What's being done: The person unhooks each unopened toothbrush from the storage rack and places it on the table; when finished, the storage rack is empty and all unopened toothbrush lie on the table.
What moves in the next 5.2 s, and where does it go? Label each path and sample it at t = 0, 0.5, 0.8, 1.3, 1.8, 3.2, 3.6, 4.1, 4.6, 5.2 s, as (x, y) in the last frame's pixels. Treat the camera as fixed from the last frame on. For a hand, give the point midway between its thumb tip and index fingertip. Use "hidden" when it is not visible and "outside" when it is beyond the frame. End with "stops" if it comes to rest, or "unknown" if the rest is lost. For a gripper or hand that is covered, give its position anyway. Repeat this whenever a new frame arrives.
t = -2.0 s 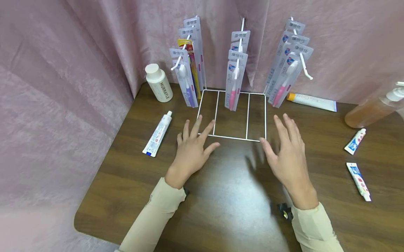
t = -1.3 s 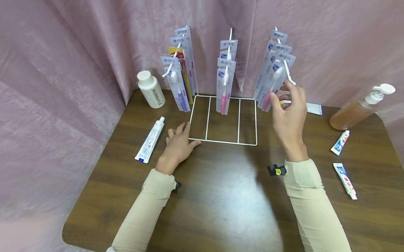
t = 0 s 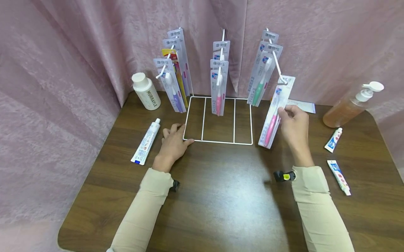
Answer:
packaged pink toothbrush: (276, 112) (264, 136) stops
packaged green toothbrush: (263, 76) (263, 76) (263, 76) (263, 76) (263, 76) (272, 75) (284, 99) (280, 132) (277, 141) (276, 141)
right hand: (277, 109) (264, 129) (265, 130) (265, 131) (267, 119) (273, 78) (286, 96) (282, 125) (278, 133) (278, 135)

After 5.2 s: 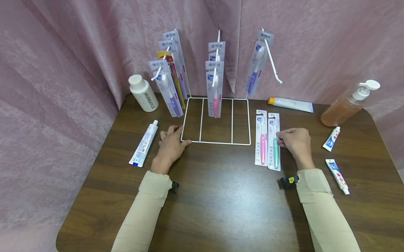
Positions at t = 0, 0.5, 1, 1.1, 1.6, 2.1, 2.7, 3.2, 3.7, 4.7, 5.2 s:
packaged purple toothbrush: (258, 63) (258, 63) (256, 64) (256, 64) (261, 63) (281, 89) (289, 141) (288, 144) (289, 146) (290, 151) (290, 151)
right hand: (276, 134) (273, 111) (257, 66) (256, 67) (260, 67) (281, 84) (290, 135) (287, 139) (288, 141) (281, 122) (225, 93)

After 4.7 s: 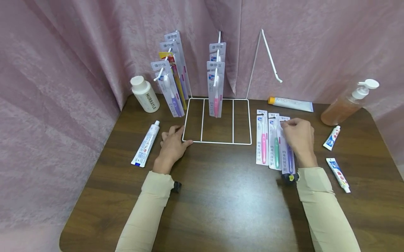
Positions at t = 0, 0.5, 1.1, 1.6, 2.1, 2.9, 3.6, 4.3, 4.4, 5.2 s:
packaged pink toothbrush: (215, 90) (215, 90) (221, 87) (240, 102) (285, 126) (302, 148) (304, 151) (303, 157) stops
packaged purple toothbrush: (217, 54) (217, 54) (217, 54) (217, 54) (217, 54) (217, 54) (217, 54) (217, 54) (217, 54) (215, 73)
right hand: (281, 122) (226, 93) (222, 90) (240, 103) (284, 116) (301, 137) (300, 139) (292, 127) (281, 118) (216, 71)

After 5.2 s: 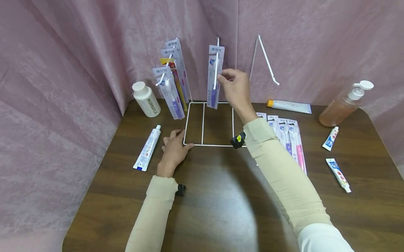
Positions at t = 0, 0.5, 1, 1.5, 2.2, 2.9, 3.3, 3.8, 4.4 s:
packaged purple toothbrush: (215, 77) (221, 77) (236, 106) (294, 139) (310, 150) (309, 150) stops
right hand: (216, 76) (220, 74) (237, 101) (294, 124) (311, 138) (310, 141) (306, 135) (242, 136) (241, 139)

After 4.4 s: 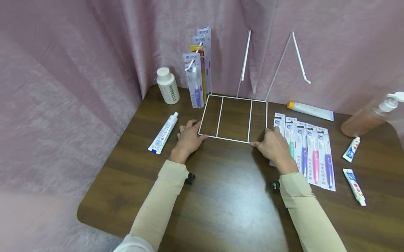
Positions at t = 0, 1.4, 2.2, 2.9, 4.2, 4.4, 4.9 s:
packaged purple toothbrush: (194, 80) (202, 84) (203, 128) (193, 133) (192, 138) stops
left hand: (202, 127) (197, 91) (201, 124) (191, 128) (191, 81) (194, 76) (197, 77)

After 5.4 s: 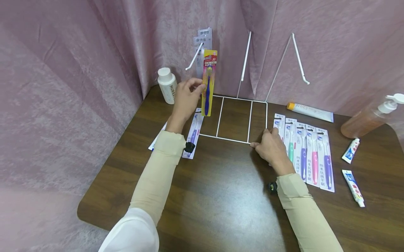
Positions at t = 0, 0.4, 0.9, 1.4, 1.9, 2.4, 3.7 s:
blue toothbrush in yellow pack: (208, 83) (205, 110) (190, 127) (189, 131) (188, 132) (188, 132) (190, 126)
left hand: (203, 86) (201, 106) (183, 123) (180, 125) (184, 126) (184, 126) (199, 76)

